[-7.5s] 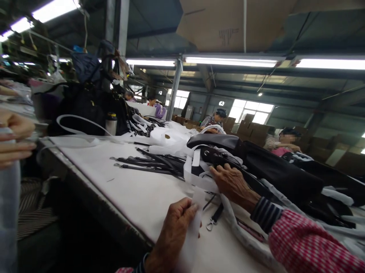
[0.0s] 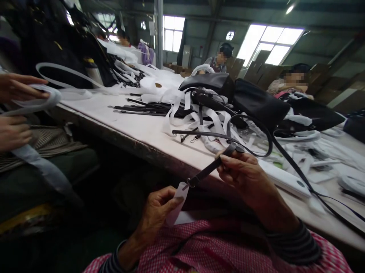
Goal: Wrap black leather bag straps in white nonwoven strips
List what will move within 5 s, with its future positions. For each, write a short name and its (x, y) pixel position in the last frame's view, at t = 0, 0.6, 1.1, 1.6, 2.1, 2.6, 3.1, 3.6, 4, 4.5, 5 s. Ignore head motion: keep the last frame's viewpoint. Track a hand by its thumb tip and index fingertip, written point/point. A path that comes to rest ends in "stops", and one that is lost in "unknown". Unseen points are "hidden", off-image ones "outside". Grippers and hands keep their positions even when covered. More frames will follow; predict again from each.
white nonwoven sleeve strip: (177, 205) (179, 205) (181, 198) (184, 188) (167, 217) (177, 210) (180, 196) (193, 183) (193, 187) (199, 186) (197, 183)
black leather strap with clasps: (234, 144) (231, 141) (239, 136) (229, 134) (226, 148) (229, 139) (230, 140) (239, 134) (238, 140) (241, 142) (240, 133)
left hand: (183, 198)/(182, 203) (183, 200)/(182, 205) (187, 187)/(188, 199) (191, 174)/(192, 189) (166, 207)/(163, 228) (184, 190)/(191, 206) (191, 205)/(189, 206) (209, 194)/(200, 196) (209, 198)/(197, 205) (213, 203)/(202, 201) (215, 194)/(208, 191)
right hand: (220, 157)/(221, 161) (220, 158)/(219, 160) (225, 151)/(225, 158) (200, 164)/(205, 179) (211, 170)/(211, 174) (210, 170)/(208, 167) (210, 163)/(208, 161) (214, 166)/(211, 163) (224, 151)/(218, 160) (224, 166)/(219, 169) (213, 175)/(212, 172)

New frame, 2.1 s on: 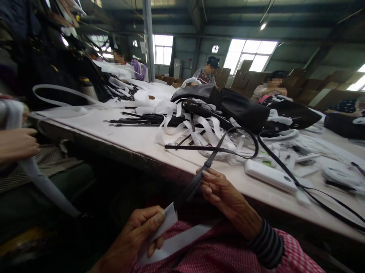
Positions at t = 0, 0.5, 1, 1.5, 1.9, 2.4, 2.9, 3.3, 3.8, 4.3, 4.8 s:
white nonwoven sleeve strip: (165, 224) (174, 215) (177, 202) (188, 187) (188, 191) (194, 190) (192, 188) (173, 218) (185, 174) (206, 188) (256, 174)
black leather strap with clasps: (216, 152) (215, 144) (217, 144) (224, 139) (224, 144) (226, 146) (225, 138) (222, 138) (216, 144) (231, 161) (329, 125)
left hand: (164, 214)/(162, 236) (179, 195)/(188, 210) (188, 209)/(186, 211) (202, 197)/(196, 200) (203, 200)/(193, 208) (207, 205)/(197, 204) (209, 196)/(203, 194) (203, 178)/(196, 194) (199, 171)/(194, 183) (216, 191)/(213, 201) (269, 149)/(280, 172)
right hand: (203, 173)/(204, 177) (200, 172)/(199, 170) (200, 166)/(199, 164) (204, 169)/(202, 167) (213, 155)/(210, 163) (212, 168)/(208, 171) (204, 177)/(203, 175) (214, 173)/(205, 173) (273, 89)/(261, 92) (238, 135)/(223, 148) unknown

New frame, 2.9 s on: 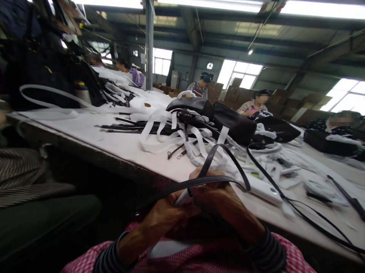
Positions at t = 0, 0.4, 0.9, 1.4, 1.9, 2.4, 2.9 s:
white nonwoven sleeve strip: (182, 199) (160, 234) (175, 185) (196, 200) (241, 187) (246, 198) (220, 228)
black leather strap with clasps: (216, 149) (213, 150) (207, 155) (220, 173) (296, 146) (272, 163) (252, 183)
left hand: (198, 209)/(193, 207) (193, 190)/(186, 206) (189, 182)/(184, 194) (205, 203)/(202, 214) (252, 164)/(262, 185) (248, 172)/(247, 199) (227, 190)/(224, 172)
right hand: (194, 188)/(194, 186) (204, 185)/(196, 185) (257, 108)/(247, 110) (227, 149)/(213, 160) (347, 87)/(279, 115) (288, 113)/(255, 118) (256, 152)/(221, 153)

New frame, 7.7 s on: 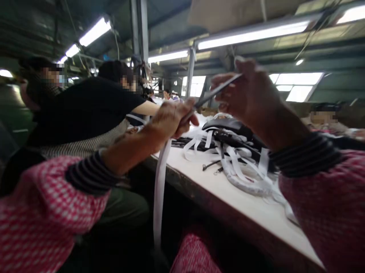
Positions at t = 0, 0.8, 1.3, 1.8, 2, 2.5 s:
white nonwoven sleeve strip: hidden (187, 162) (199, 165) (225, 158) (233, 159) (286, 179)
black leather strap with clasps: hidden (212, 102) (229, 91) (244, 92) (250, 97) (257, 142)

